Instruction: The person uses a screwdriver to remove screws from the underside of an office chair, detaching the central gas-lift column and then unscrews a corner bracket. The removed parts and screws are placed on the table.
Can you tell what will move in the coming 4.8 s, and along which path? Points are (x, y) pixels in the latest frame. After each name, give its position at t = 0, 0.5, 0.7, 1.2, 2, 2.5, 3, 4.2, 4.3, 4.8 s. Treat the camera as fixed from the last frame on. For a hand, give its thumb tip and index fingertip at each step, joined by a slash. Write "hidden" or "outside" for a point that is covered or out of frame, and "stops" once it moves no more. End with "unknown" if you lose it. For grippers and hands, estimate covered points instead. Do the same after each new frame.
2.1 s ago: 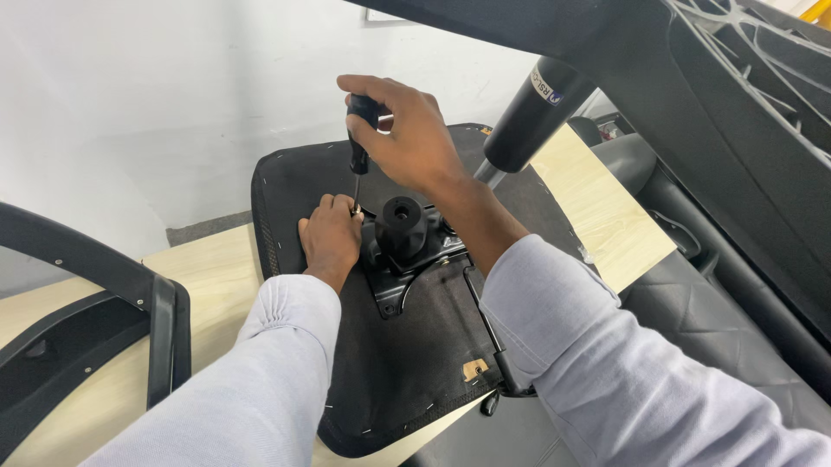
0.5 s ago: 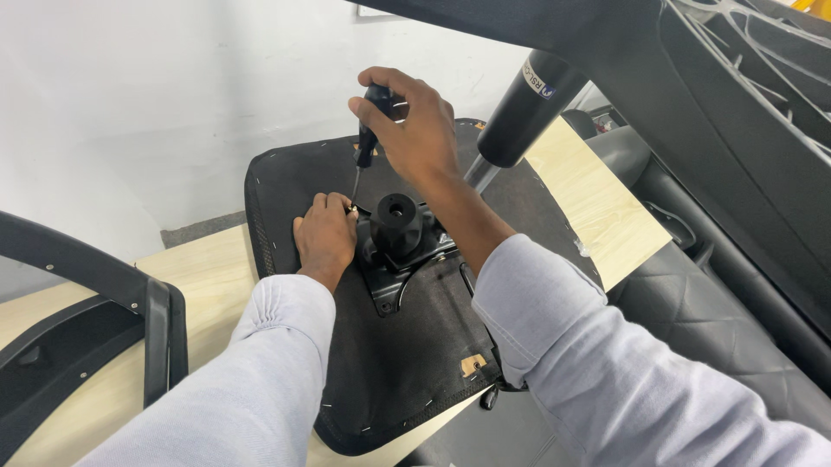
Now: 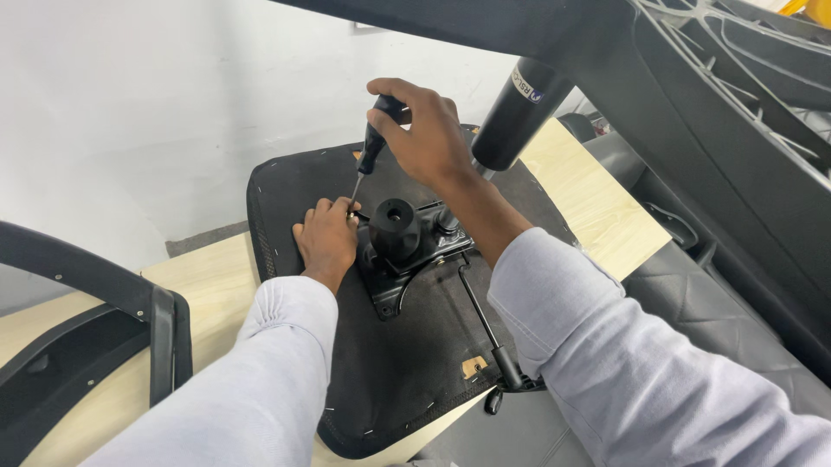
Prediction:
right hand: (372, 114)/(372, 89) (358, 124)/(364, 99) (356, 115)/(355, 70) (360, 115)/(360, 81) (361, 118)/(360, 77) (356, 117)/(353, 81) (355, 124)/(355, 90) (352, 121)/(351, 83) (350, 118)/(348, 84) (355, 123)/(358, 92)

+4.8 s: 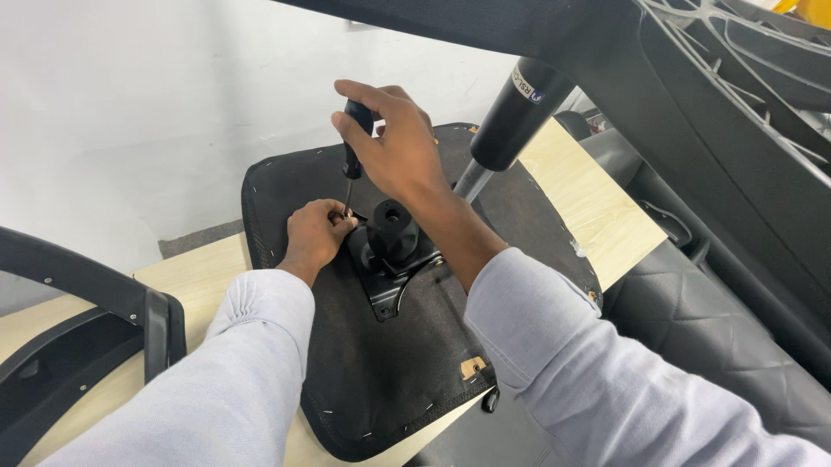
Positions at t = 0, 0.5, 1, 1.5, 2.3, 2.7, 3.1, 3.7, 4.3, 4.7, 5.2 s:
right hand: (342, 121)/(345, 89) (348, 123)/(350, 101) (341, 123)/(350, 92) (348, 122)/(350, 79) (339, 121)/(343, 84) (337, 125)/(337, 96) (345, 124)/(341, 100) (330, 120)/(318, 79) (333, 124)/(327, 93) (342, 115)/(340, 78) (342, 115)/(343, 77)

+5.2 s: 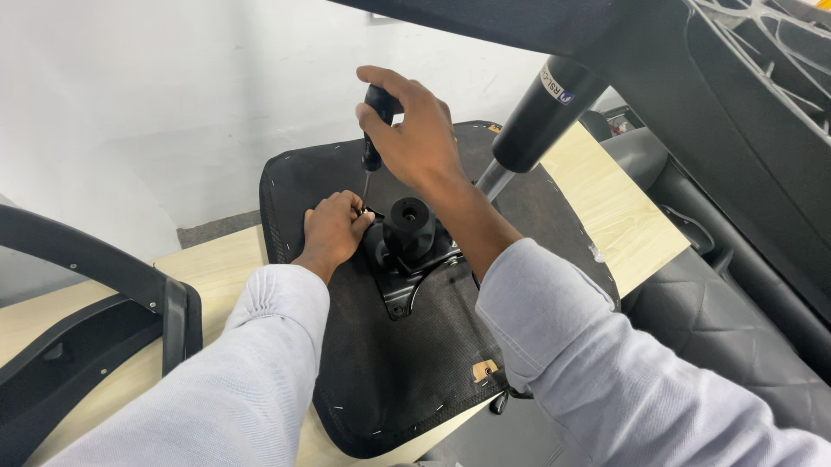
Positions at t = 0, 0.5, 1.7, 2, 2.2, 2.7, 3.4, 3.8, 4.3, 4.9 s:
black-handled screwdriver: (373, 150) (362, 155) (355, 164) (351, 163) (351, 162) (345, 155) (338, 159) (353, 164) (353, 159) (357, 165)
right hand: (363, 112)/(366, 74) (349, 124)/(346, 91) (337, 138)/(335, 98) (335, 131)/(324, 93) (332, 127)/(325, 92) (325, 129)/(313, 83) (313, 149)/(302, 114) (328, 132)/(328, 95) (337, 132)/(326, 86) (335, 131)/(332, 103)

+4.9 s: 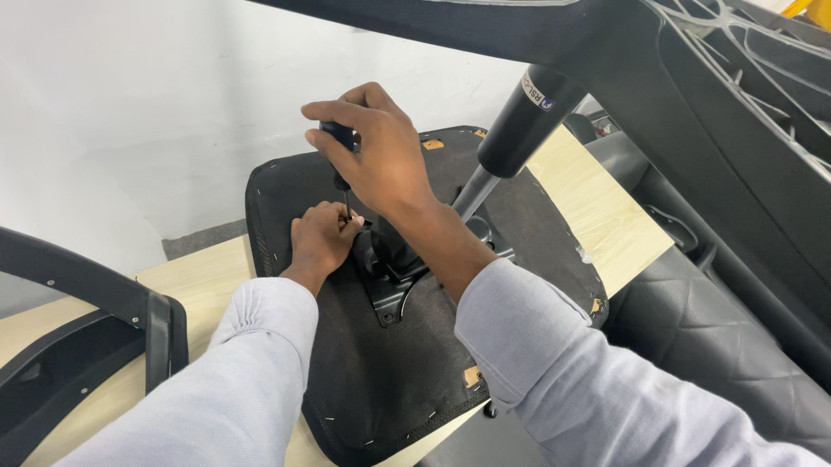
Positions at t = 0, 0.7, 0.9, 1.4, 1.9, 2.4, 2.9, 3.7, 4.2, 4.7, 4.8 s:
right hand: (317, 140)/(313, 112) (324, 131)/(312, 91) (318, 138)/(316, 105) (318, 127)/(308, 94) (323, 134)/(308, 89) (321, 136)/(305, 99) (318, 135)/(307, 95) (331, 123)/(327, 84) (330, 121)/(334, 91) (335, 125)/(337, 97) (333, 129)/(336, 96)

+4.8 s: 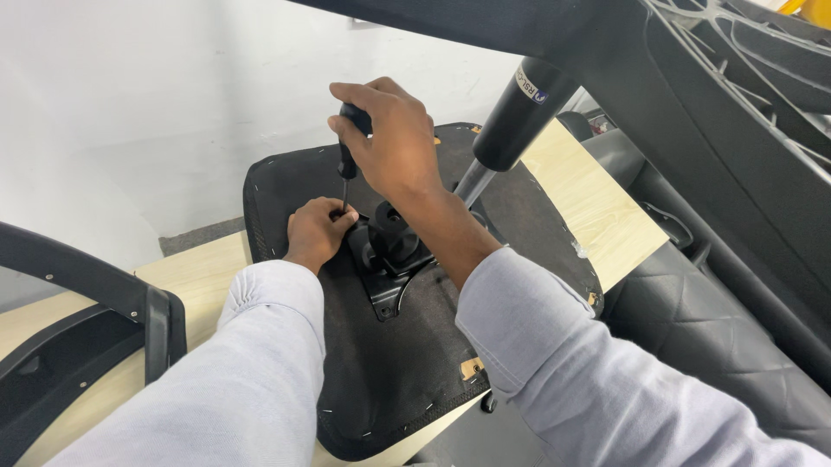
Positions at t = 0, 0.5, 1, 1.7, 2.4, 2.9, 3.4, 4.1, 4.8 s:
right hand: (334, 121)/(337, 88) (332, 127)/(336, 89) (342, 131)/(348, 89) (343, 136)/(350, 105) (351, 128)/(352, 89) (347, 125)/(349, 78) (344, 123)/(346, 87) (313, 132)/(307, 83) (321, 136)/(318, 98)

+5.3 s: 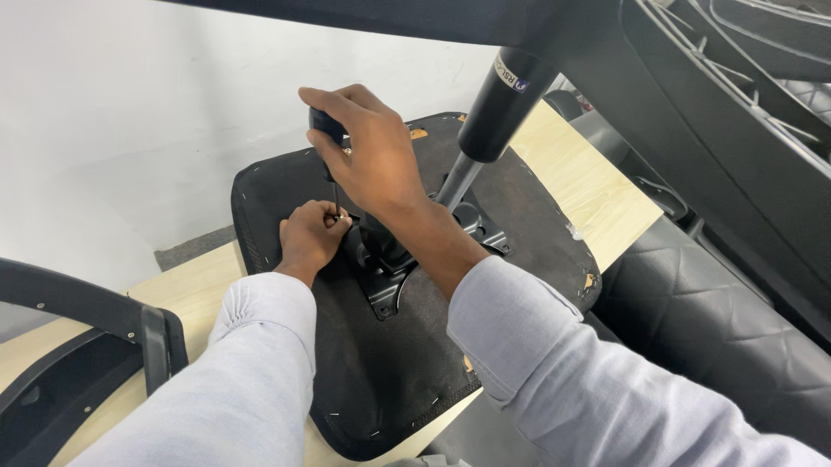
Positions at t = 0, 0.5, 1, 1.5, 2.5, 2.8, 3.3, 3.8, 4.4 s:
black-handled screwdriver: (328, 161) (331, 160) (328, 164) (331, 160) (326, 163) (325, 165) (324, 163) (326, 160) (312, 169)
right hand: (311, 132)/(304, 91) (314, 127)/(308, 82) (306, 131)/(296, 98) (310, 126)/(313, 88) (307, 128)/(296, 87) (306, 144)/(301, 102) (306, 137)/(297, 93) (309, 131)/(305, 86) (291, 154)/(270, 115)

